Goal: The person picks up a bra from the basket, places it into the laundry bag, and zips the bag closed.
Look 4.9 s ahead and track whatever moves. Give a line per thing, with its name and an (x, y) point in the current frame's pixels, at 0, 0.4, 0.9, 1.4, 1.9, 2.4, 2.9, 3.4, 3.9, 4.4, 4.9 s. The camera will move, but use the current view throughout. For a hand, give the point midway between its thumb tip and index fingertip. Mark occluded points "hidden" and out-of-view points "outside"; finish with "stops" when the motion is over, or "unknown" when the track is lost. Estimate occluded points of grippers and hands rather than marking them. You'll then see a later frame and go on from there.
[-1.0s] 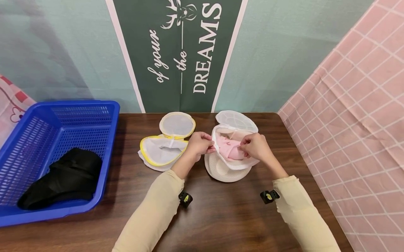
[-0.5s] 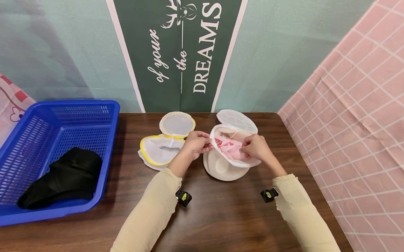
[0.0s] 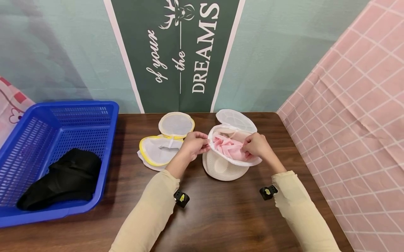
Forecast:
pink bra: (232, 149) (232, 150) (229, 150) (224, 153) stops
left hand: (213, 140) (216, 144) (214, 142) (213, 141) (211, 138) (206, 134) (203, 137) (199, 139) stops
right hand: (250, 151) (249, 153) (244, 158) (263, 142) (265, 143) (269, 135) (266, 142) (265, 138) (260, 139) (256, 138) (255, 136)

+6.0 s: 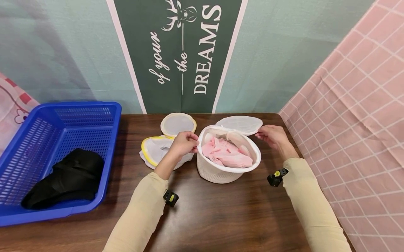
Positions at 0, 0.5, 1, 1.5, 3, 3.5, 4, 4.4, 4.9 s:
right hand: (264, 130) (265, 125) (265, 119) (266, 115) (275, 126) (267, 136) (265, 141) (263, 142) (261, 147)

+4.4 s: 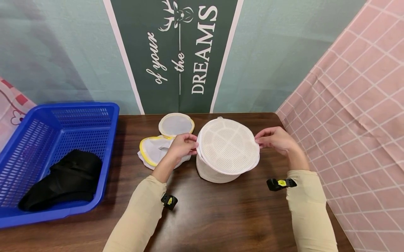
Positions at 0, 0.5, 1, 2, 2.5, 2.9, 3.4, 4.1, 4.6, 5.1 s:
white mesh laundry bag: (227, 150) (227, 151) (227, 151) (226, 156) (227, 156) (227, 156) (227, 156) (227, 158) stops
left hand: (202, 143) (202, 138) (204, 142) (203, 152) (203, 151) (203, 151) (204, 151) (208, 138) (211, 137) (210, 140)
right hand: (260, 141) (258, 146) (258, 146) (251, 131) (242, 126) (239, 128) (243, 131) stops

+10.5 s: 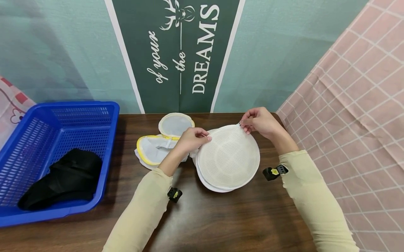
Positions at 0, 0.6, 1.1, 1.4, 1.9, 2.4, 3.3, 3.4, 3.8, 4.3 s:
left hand: (213, 138) (206, 139) (209, 138) (212, 134) (209, 135) (210, 137) (209, 137) (207, 136) (205, 136) (211, 133)
right hand: (246, 122) (249, 126) (248, 124) (246, 121) (250, 126) (254, 125) (252, 128) (253, 129) (256, 128) (253, 125)

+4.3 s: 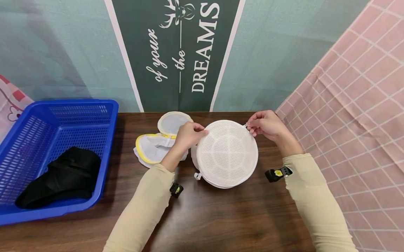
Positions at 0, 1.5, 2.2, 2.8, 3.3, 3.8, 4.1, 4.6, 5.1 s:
right hand: (252, 124) (256, 123) (257, 127) (256, 122) (255, 121) (259, 122) (259, 120) stops

